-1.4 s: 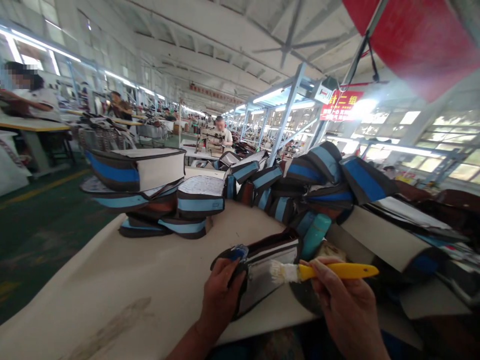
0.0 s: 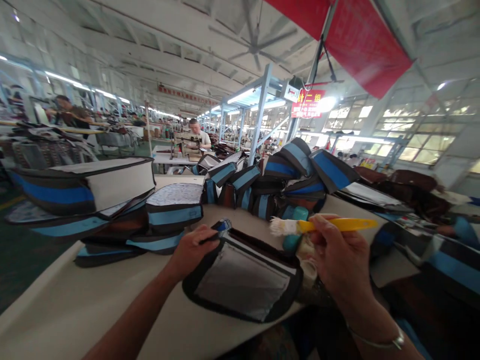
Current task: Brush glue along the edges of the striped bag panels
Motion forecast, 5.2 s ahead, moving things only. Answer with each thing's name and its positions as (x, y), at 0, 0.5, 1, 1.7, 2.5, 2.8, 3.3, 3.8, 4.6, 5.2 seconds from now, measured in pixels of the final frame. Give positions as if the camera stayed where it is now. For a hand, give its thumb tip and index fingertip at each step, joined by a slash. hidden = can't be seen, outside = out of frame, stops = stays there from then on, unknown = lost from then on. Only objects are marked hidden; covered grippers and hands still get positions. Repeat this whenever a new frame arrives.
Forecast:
yellow-handled glue brush: (317, 226) (337, 259) (312, 261) (288, 245) (284, 259) (302, 255) (277, 275) (307, 250) (251, 302) (256, 234)
blue-striped bag panel with dark side: (241, 277) (228, 262) (227, 258) (229, 267) (232, 275) (232, 272) (232, 269) (233, 270) (231, 272) (230, 289)
left hand: (218, 241)/(221, 242) (236, 282)/(226, 268) (253, 283)/(252, 267) (244, 293)/(244, 274) (241, 285)/(243, 265) (243, 292)/(252, 280) (254, 300)/(260, 292) (248, 299)/(256, 290) (229, 298)/(224, 267) (231, 269)/(236, 279)
right hand: (316, 217)/(314, 221) (337, 249)/(338, 252) (309, 249)/(313, 260) (281, 242)/(280, 248) (284, 253)/(281, 254) (291, 250)/(288, 253) (275, 270)/(275, 276) (296, 252)/(295, 255) (260, 286)/(255, 296) (255, 225)/(254, 233)

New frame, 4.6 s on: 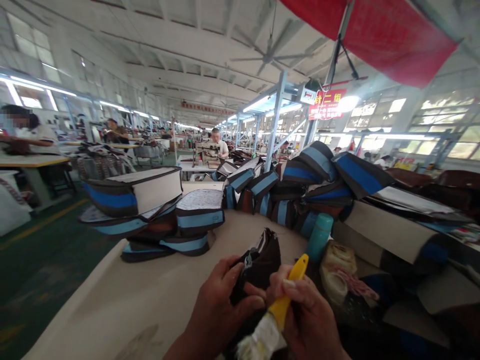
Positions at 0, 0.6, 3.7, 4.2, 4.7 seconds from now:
yellow-handled glue brush: (281, 303) (281, 237) hidden hidden (456, 328)
blue-striped bag panel with dark side: (255, 275) (255, 292) (279, 161) stops
blue-striped bag panel with patterned lining: (200, 210) (200, 210) (200, 210) (199, 207) (229, 227)
left hand: (257, 298)/(250, 268) (258, 271)/(262, 281) (282, 221)/(283, 196) (217, 204)/(212, 202) (224, 215)/(219, 222)
right hand: (289, 288)/(284, 298) (279, 229)/(278, 237) unknown

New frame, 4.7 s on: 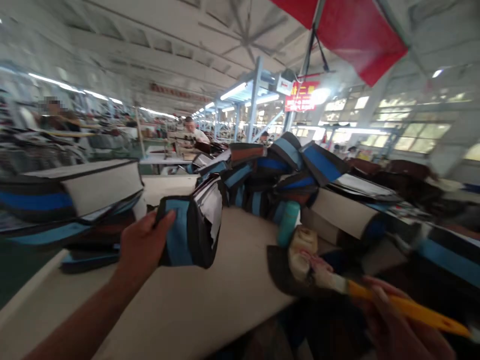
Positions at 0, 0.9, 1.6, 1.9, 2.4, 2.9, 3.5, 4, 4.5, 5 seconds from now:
yellow-handled glue brush: (379, 299) (320, 255) (328, 262) (326, 245) (307, 255) (311, 264) (302, 270) (280, 269) (297, 261) (285, 258)
blue-striped bag panel with patterned lining: (191, 225) (236, 255) (243, 256) (245, 257) (247, 257) (249, 257) (248, 257) (243, 258) stops
left hand: (177, 214)/(175, 221) (212, 294)/(209, 275) (245, 277)/(246, 270) (256, 271)/(256, 277) (261, 269)/(261, 276) (260, 269)/(259, 276) (262, 269)/(261, 276) (256, 266)/(258, 268) (260, 272)/(263, 268) (262, 275)/(265, 274)
right hand: (374, 298)/(368, 282) (309, 255)/(310, 257) (321, 259)/(328, 273) (322, 242)/(320, 246) (298, 254)/(294, 252) (302, 260)/(298, 257) (293, 269)/(288, 264) (280, 264)/(272, 261) (286, 259)/(283, 261) (280, 257)/(280, 264)

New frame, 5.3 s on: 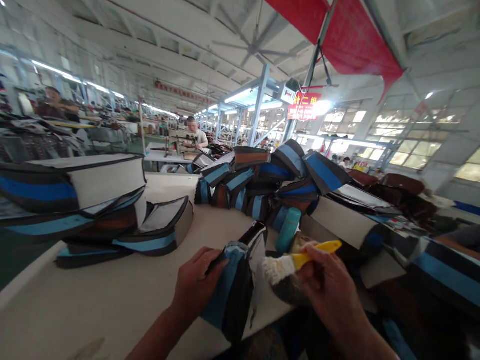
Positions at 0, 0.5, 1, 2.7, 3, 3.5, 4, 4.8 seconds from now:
yellow-handled glue brush: (301, 260) (234, 261) (265, 238) (341, 279) (312, 274) (267, 267) (276, 257) (295, 259)
blue-striped bag panel with patterned lining: (236, 280) (222, 280) (225, 277) hidden (226, 257) (225, 260) (227, 266) (228, 277)
left hand: (224, 261)/(222, 256) (201, 290)/(196, 268) (204, 260)/(208, 255) unknown
right hand: (308, 248)/(306, 253) (245, 250)/(245, 265) (266, 233)/(265, 233) (343, 272)/(341, 269) (320, 268)/(317, 272) (268, 257)/(270, 265) (274, 249)/(276, 256) (285, 249)/(287, 256)

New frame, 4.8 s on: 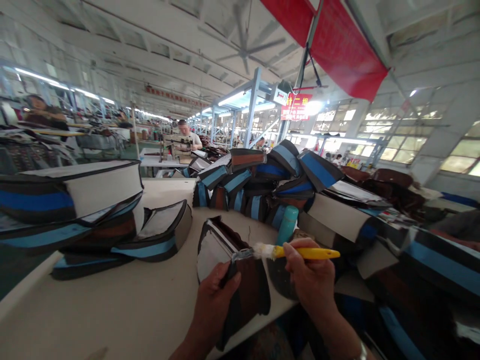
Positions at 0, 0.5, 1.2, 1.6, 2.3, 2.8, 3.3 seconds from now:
yellow-handled glue brush: (294, 252) (307, 245) (284, 267) (287, 262) (246, 282) (262, 246) (248, 241)
blue-striped bag panel with patterned lining: (231, 275) (232, 272) (237, 273) (235, 273) (227, 287) (227, 289) (225, 297)
left hand: (239, 274)/(241, 270) (245, 279)/(249, 274) (267, 307)/(268, 314) (264, 307)/(267, 309) (211, 307)/(204, 279) (209, 277)/(211, 269) (214, 276)/(214, 271)
right hand: (284, 244)/(286, 250) (295, 241)/(296, 246) (275, 269)/(279, 276) (280, 266)/(285, 270) (256, 262)/(253, 272) (263, 236)/(269, 244) (247, 228)/(247, 238)

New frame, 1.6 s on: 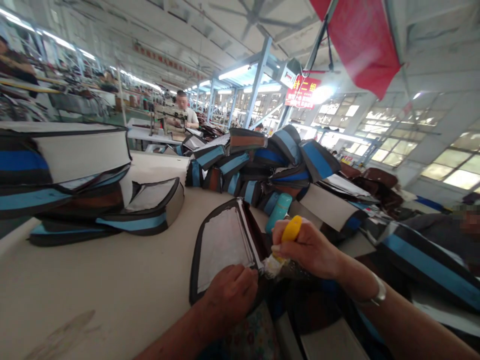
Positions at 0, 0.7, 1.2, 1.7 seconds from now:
yellow-handled glue brush: (283, 245) (241, 261) (259, 228) (246, 222)
blue-striped bag panel with patterned lining: (227, 252) (219, 264) (219, 266) (217, 273)
left hand: (254, 284)/(256, 285) (202, 281)/(196, 255) (202, 254)/(204, 246) (207, 254)/(206, 248)
right hand: (277, 248)/(281, 252) (251, 243)/(247, 252) (262, 218)/(266, 227) (246, 209)/(245, 219)

